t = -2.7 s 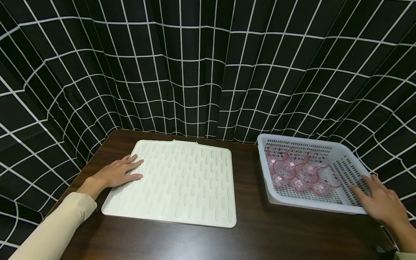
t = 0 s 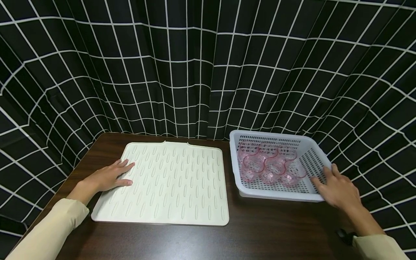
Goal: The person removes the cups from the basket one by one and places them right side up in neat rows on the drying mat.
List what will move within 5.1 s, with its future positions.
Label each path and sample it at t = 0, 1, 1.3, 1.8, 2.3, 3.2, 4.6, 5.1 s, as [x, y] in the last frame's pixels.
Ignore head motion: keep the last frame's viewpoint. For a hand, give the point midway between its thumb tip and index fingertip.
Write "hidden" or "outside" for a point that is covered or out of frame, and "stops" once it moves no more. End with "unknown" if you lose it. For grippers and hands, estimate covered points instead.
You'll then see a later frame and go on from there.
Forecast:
clear pink cup: [293, 173] [293, 173] [293, 173] [293, 173] [293, 173] [290, 168] [282, 144] [260, 143]
right hand: [325, 171] [312, 160] [304, 157] [298, 162] [294, 163] [294, 167] [289, 141] [268, 140]

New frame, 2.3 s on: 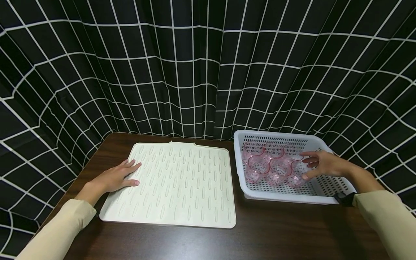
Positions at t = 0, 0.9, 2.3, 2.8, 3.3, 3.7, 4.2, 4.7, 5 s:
clear pink cup: [298, 174] [301, 173] [292, 146] [269, 145] [242, 154] [226, 168] [215, 189] [216, 193] [216, 193]
right hand: [304, 165] [304, 169] [300, 142] [276, 141] [250, 152] [231, 166] [218, 187] [219, 190] [229, 172]

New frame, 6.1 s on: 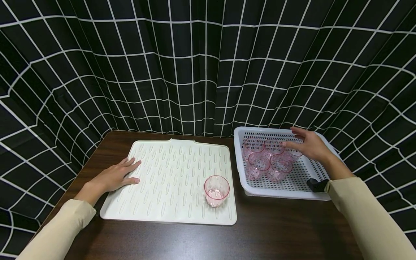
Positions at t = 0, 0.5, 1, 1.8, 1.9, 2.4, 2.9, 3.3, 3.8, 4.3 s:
clear pink cup: [291, 154] [291, 154] [292, 152] [298, 140] [297, 139] [289, 134] [274, 135] [257, 137] [233, 144] [220, 152]
right hand: [291, 136] [297, 143] [296, 148] [306, 132] [306, 131] [298, 126] [282, 127] [265, 130] [239, 139] [224, 148]

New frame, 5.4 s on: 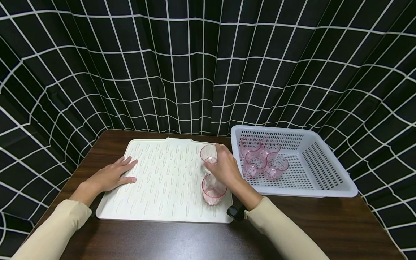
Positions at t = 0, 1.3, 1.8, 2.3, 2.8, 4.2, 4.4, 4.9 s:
clear pink cup: [276, 167] [276, 167] [276, 167] [276, 167] [276, 167] [277, 164] [277, 163] [280, 155]
right hand: [215, 153] [228, 144] [258, 148] [277, 152] [284, 154] [277, 161] [279, 160] [282, 153]

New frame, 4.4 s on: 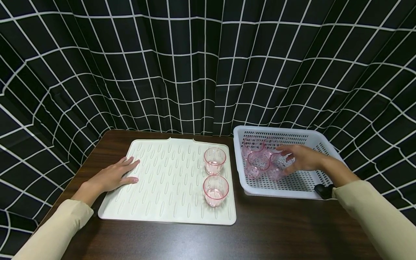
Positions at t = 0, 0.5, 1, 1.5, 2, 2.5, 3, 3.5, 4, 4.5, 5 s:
clear pink cup: [280, 166] [283, 157] [281, 151] [274, 148] [261, 142] [241, 148] [211, 159] [192, 174] [186, 188] stops
right hand: [282, 162] [286, 154] [287, 147] [280, 144] [267, 139] [246, 146] [215, 158] [195, 172] [189, 186] [188, 180] [224, 145]

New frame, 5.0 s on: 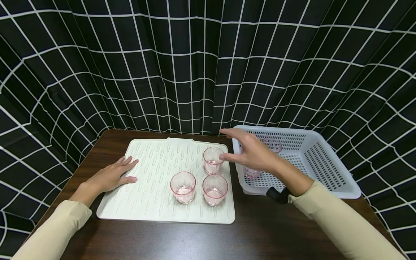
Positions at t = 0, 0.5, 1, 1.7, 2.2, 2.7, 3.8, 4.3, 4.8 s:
clear pink cup: [273, 146] [273, 146] [273, 146] [270, 149] [270, 147] [271, 139] [229, 126] [205, 133] [187, 147]
right hand: [224, 144] [259, 133] [270, 138] [274, 145] [276, 144] [278, 133] [237, 121] [211, 129] [192, 144]

